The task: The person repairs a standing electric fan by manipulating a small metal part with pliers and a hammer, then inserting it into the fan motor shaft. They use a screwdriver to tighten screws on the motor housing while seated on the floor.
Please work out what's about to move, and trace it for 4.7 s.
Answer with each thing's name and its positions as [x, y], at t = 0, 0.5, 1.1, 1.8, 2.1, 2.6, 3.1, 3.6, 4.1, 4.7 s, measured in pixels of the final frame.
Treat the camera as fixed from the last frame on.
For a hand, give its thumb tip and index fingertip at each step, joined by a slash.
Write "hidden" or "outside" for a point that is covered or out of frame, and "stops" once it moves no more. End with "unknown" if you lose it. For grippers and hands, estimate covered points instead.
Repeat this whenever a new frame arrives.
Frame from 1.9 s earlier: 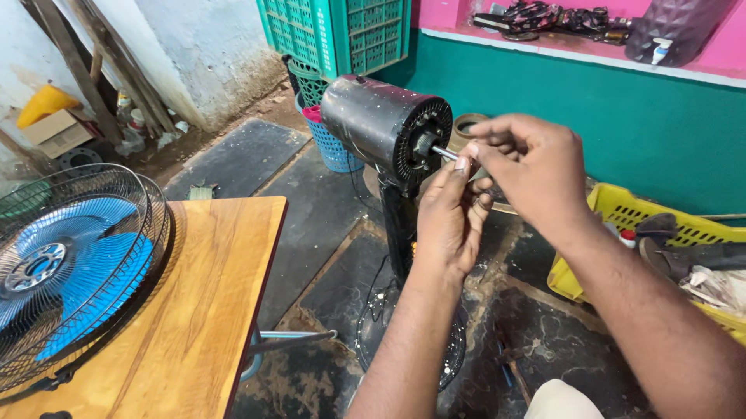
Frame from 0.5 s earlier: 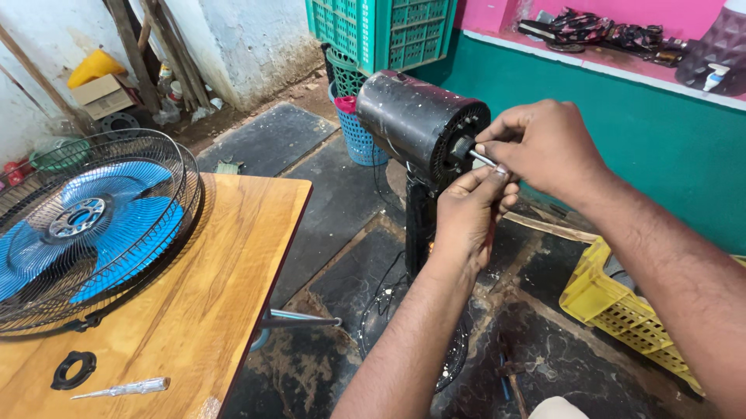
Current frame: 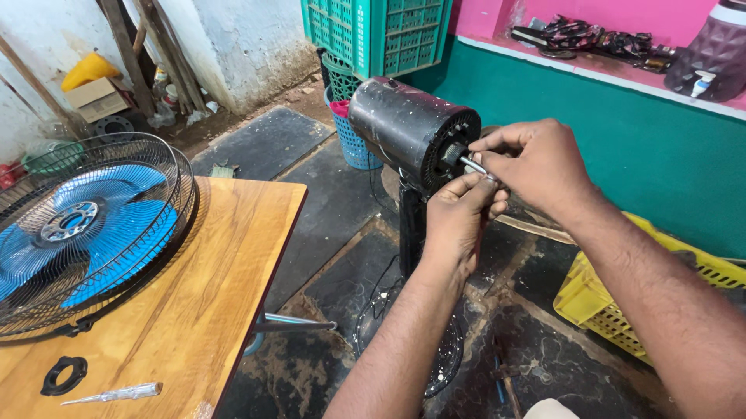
right hand: [484, 155]/[477, 147] [487, 143]/[480, 142] [473, 148]/[477, 165] [473, 148]/[483, 149] [496, 112]/[497, 119] [493, 152]/[477, 143] [482, 149]/[479, 131] [479, 154]/[480, 136] [483, 147]/[482, 163] [486, 169]/[471, 173]

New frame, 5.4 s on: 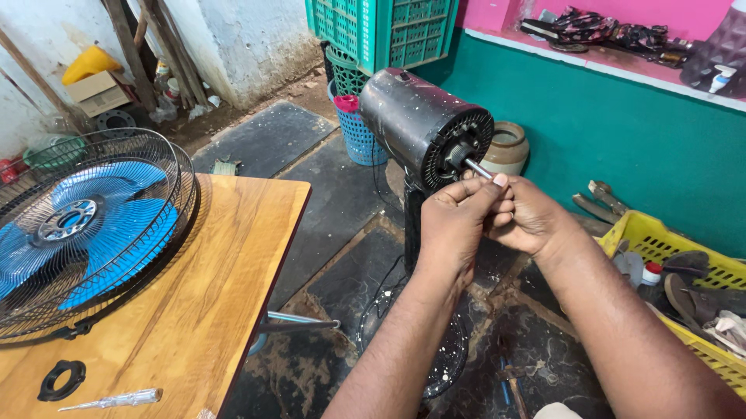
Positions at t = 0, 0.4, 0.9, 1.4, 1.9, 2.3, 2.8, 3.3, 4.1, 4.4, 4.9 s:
right hand: [484, 180]/[476, 178] [485, 182]/[475, 182] [491, 162]/[485, 172] [488, 165]/[486, 178] [483, 160]/[480, 178] [486, 161]/[481, 177] [490, 165]/[484, 176] [487, 167]/[483, 174] [490, 168]/[493, 178] [488, 167]/[490, 179] [490, 163]/[487, 180]

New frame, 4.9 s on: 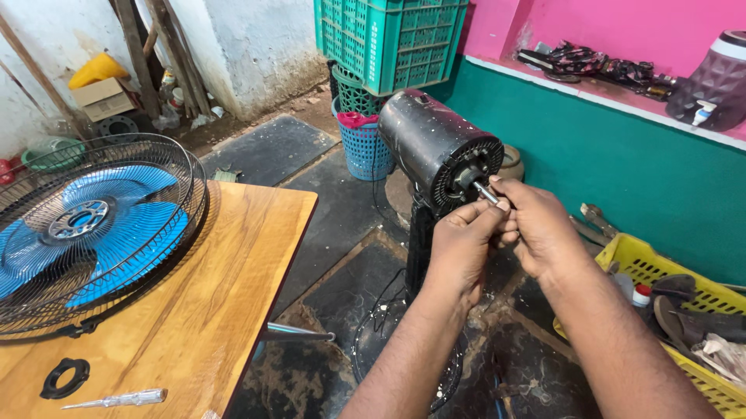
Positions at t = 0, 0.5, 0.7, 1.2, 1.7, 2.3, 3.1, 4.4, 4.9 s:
black pedestal fan: [439, 149] [437, 150] [438, 150] [436, 149] [435, 161] [429, 147] [422, 140] [430, 145] [428, 149]
left hand: [502, 206]/[511, 208] [498, 208]/[507, 207] [498, 209]/[507, 206] [502, 211]/[509, 206] [493, 231]/[499, 226] [500, 199]/[500, 206] [264, 271]/[252, 256] [258, 292]/[252, 277] [259, 289]/[253, 275]
right hand: [499, 181]/[495, 197] [490, 184]/[492, 200] [491, 184]/[489, 200] [490, 179]/[489, 200] [481, 204]/[479, 216] [487, 176]/[485, 194] [443, 230]/[470, 205] [391, 234]/[441, 226] [391, 231]/[443, 218]

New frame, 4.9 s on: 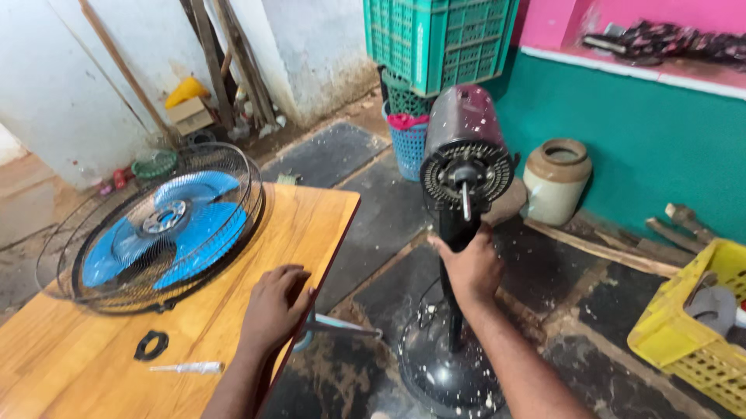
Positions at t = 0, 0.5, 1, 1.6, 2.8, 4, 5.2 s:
black pedestal fan: [465, 157] [466, 149] [461, 155] [449, 147] [448, 156] [462, 163] [479, 156]
yellow-sleeved screwdriver shaft: hidden hidden hidden outside outside [591, 237] [552, 243]
green screwdriver handle: hidden outside outside outside outside [608, 325] [598, 317]
left hand: [310, 285]/[305, 273] [312, 287]/[302, 275] [310, 289]/[301, 277] [297, 292]/[290, 291] outside [435, 223]/[395, 167] [469, 204]/[444, 217]
right hand: [430, 235]/[481, 223] [429, 236]/[481, 226] [446, 214]/[492, 183] [449, 192]/[460, 182] [450, 196]/[462, 180] [610, 313]/[582, 312] [580, 305]/[580, 307]

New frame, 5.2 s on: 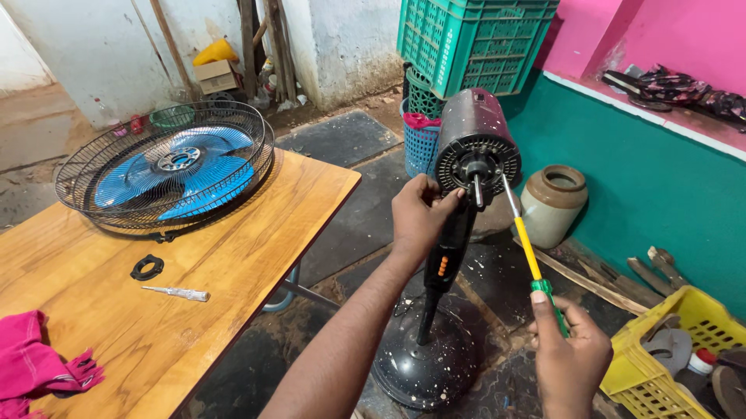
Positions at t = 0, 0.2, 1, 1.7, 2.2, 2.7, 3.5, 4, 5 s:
black pedestal fan: [476, 149] [475, 149] [464, 145] [464, 136] [458, 145] [469, 149] [469, 157] stops
yellow-sleeved screwdriver shaft: [523, 236] [521, 233] [534, 225] [535, 215] [515, 227] [518, 226] [512, 224] [511, 225] [505, 228]
green screwdriver handle: [550, 307] [550, 303] [559, 288] [539, 275] [543, 295] [552, 297] [541, 291] [541, 295] [519, 304]
left hand: [459, 191]/[434, 199] [459, 191]/[433, 201] [457, 191]/[431, 199] [466, 189]/[438, 197] [426, 169]/[417, 160] [500, 113]/[469, 88] [488, 119]/[472, 92] stops
right hand: [538, 297]/[538, 301] [539, 292]/[539, 297] [559, 283]/[574, 286] [551, 273]/[553, 289] [536, 280]/[546, 286] [539, 284]/[548, 292] [527, 279]/[537, 290] [527, 280]/[534, 290] [529, 287]/[504, 299]

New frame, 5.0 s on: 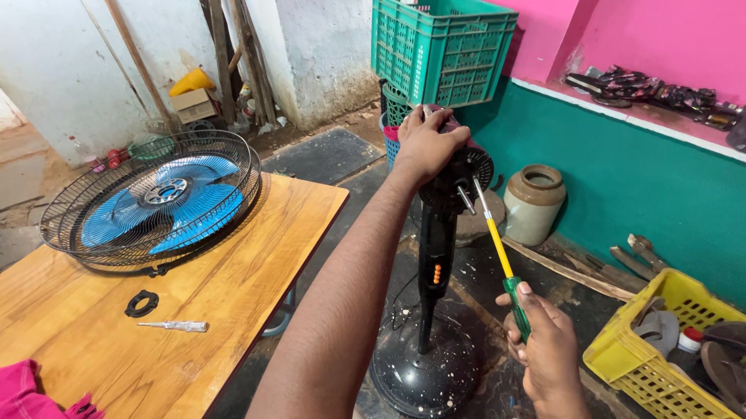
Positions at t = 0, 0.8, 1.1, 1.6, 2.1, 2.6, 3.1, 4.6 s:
black pedestal fan: [453, 172] [454, 173] [454, 174] [455, 177] [439, 160] stops
yellow-sleeved screwdriver shaft: [495, 235] [497, 234] [494, 235] [513, 271] [493, 258] [349, 251] [380, 257] [453, 304]
green screwdriver handle: [518, 307] [526, 311] [521, 312] [504, 330] [499, 335] [435, 359] [508, 302] [507, 324]
left hand: [466, 133]/[449, 110] [467, 134]/[448, 112] [466, 134]/[450, 112] [471, 128]/[449, 109] [442, 175]/[468, 174] [290, 180]/[316, 189] [399, 271]/[429, 244] [409, 316]/[415, 301]
right hand: [524, 290]/[502, 303] [533, 288]/[497, 294] [528, 288]/[493, 294] [516, 321]/[495, 316] [510, 321]/[484, 319] [427, 359]/[418, 352] [484, 307]/[499, 283] [500, 332]/[493, 309]

